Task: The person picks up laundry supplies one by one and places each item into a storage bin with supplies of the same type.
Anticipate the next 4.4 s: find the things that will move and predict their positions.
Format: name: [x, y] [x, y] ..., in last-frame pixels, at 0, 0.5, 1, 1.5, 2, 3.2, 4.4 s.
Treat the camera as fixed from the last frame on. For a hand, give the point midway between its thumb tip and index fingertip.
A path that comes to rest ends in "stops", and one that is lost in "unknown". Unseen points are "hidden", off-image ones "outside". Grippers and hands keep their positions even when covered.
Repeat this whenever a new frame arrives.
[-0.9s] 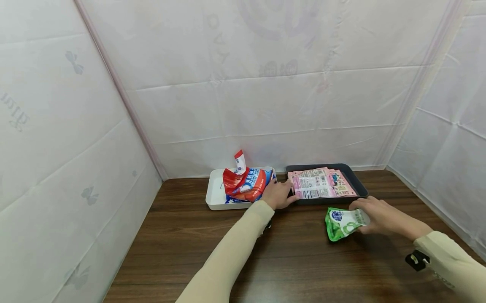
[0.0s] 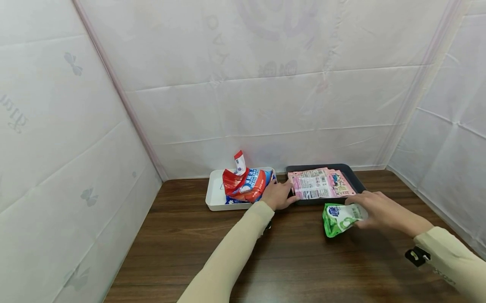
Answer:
green and white detergent pouch: [342, 218] [342, 213] [342, 209] [341, 204] [339, 200] [338, 191] [336, 185]
right hand: [346, 216] [345, 211] [345, 208] [345, 205] [343, 202] [341, 194] [339, 188]

